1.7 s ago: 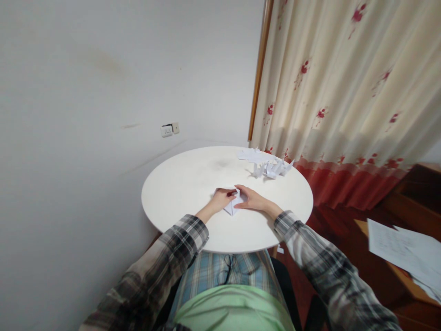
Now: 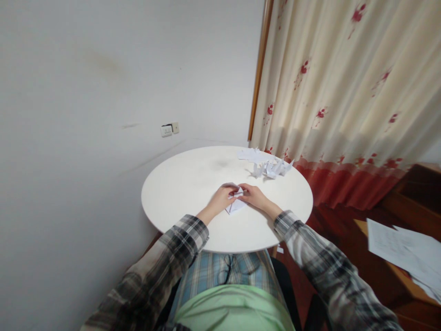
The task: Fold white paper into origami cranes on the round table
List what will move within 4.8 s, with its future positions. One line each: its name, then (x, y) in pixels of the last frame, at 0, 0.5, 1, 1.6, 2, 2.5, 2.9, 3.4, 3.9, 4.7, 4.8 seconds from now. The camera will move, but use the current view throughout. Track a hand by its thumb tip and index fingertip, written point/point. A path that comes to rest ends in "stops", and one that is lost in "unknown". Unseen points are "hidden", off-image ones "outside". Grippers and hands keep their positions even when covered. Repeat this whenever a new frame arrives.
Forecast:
left hand: (236, 198)/(239, 192) (235, 198)/(240, 193) (238, 196)/(238, 195) (234, 197)/(235, 194) (236, 195)/(234, 197) (236, 196)/(236, 194) (235, 196)/(236, 194) (236, 196)/(236, 194) (237, 199)/(239, 194) (241, 201)/(242, 201) (240, 200)/(241, 200)
right hand: (239, 198)/(236, 188) (238, 198)/(236, 188) (236, 200)/(235, 191) (236, 198)/(235, 192) (238, 196)/(236, 194) (238, 196)/(236, 194) (238, 196)/(236, 194) (238, 195)/(238, 196) (246, 192)/(243, 189) (244, 194)/(239, 190) (244, 195)/(238, 191)

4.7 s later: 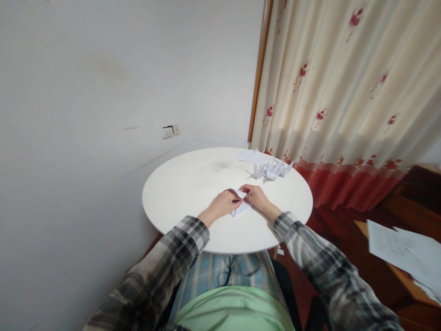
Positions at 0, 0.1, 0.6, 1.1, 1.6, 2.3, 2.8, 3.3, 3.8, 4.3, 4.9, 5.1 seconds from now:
left hand: (241, 202)/(242, 203) (240, 201)/(242, 201) (243, 197)/(240, 193) (238, 192)/(238, 190) (240, 191)/(234, 183) (239, 192)/(239, 193) (240, 194)/(239, 192) (240, 195)/(239, 194) (240, 195)/(241, 194) (240, 194)/(240, 194) (238, 191)/(239, 193) (238, 189)/(238, 190)
right hand: (244, 196)/(239, 192) (244, 196)/(238, 192) (241, 197)/(240, 197) (238, 197)/(242, 200) (238, 194)/(244, 201) (239, 196)/(240, 199) (239, 196)/(240, 200) (239, 196)/(240, 200) (238, 195)/(239, 199) (238, 195)/(239, 199) (237, 195)/(238, 201) (237, 195)/(241, 202)

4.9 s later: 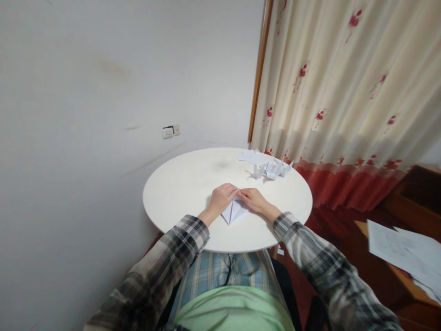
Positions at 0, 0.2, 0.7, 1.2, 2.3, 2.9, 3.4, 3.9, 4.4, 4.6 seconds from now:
partly folded white paper: (234, 207) (234, 207) (234, 206) (233, 206) (233, 205) (233, 205) (233, 205) (234, 205) (235, 199) (235, 196)
left hand: (238, 191)/(238, 192) (238, 189)/(237, 190) (235, 186)/(236, 191) (237, 188)/(236, 190) (234, 185)/(235, 187) (234, 186)/(234, 187) (234, 185)/(235, 187) (237, 188)/(236, 190) (235, 188)/(232, 178) (232, 194)/(228, 179)

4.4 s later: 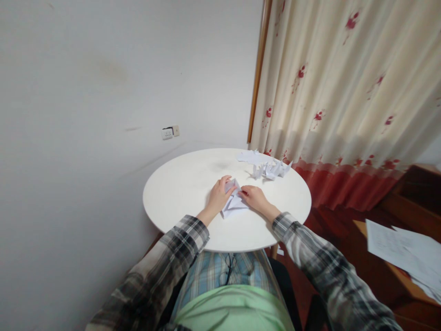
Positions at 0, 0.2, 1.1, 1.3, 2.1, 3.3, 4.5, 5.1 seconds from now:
left hand: (234, 188)/(231, 179) (231, 195)/(227, 180) (230, 195)/(228, 185) (230, 196)/(228, 189) (232, 197)/(229, 195) (229, 193)/(228, 190) stops

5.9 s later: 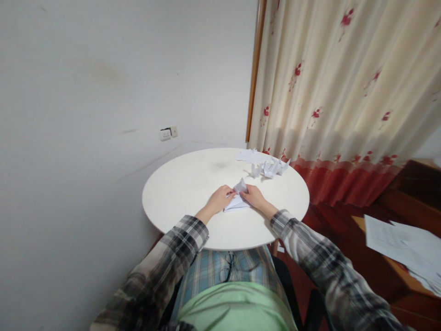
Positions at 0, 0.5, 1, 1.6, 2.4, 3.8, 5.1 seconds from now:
left hand: (235, 194)/(236, 196) (232, 195)/(230, 190) (233, 193)/(232, 190) (233, 194)/(234, 192) (237, 199)/(232, 187) (231, 194)/(227, 196) (233, 198)/(234, 189)

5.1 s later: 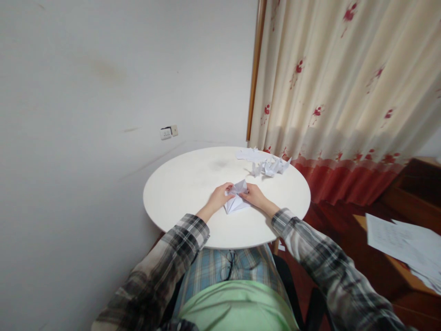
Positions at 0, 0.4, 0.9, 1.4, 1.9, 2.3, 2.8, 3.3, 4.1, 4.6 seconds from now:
partly folded white paper: (236, 198) (237, 199) (237, 200) (236, 201) (238, 201) (239, 198) (244, 197) (245, 195) (245, 195) (239, 202)
left hand: (234, 197)/(235, 187) (236, 197)/(235, 191) (235, 198)/(234, 195) (233, 196)/(232, 196) (234, 197)/(234, 197) (235, 197)/(234, 192) (240, 205)/(239, 197) (240, 208)/(242, 197) (239, 200)/(239, 195) (233, 196)/(233, 197)
right hand: (241, 195)/(241, 192) (240, 195)/(240, 193) (239, 196)/(240, 194) (239, 196)/(241, 196) (235, 197)/(241, 197) (240, 193)/(244, 192) (244, 191)/(247, 190) (246, 189)/(249, 189) (246, 189)/(249, 189) (237, 197)/(242, 196)

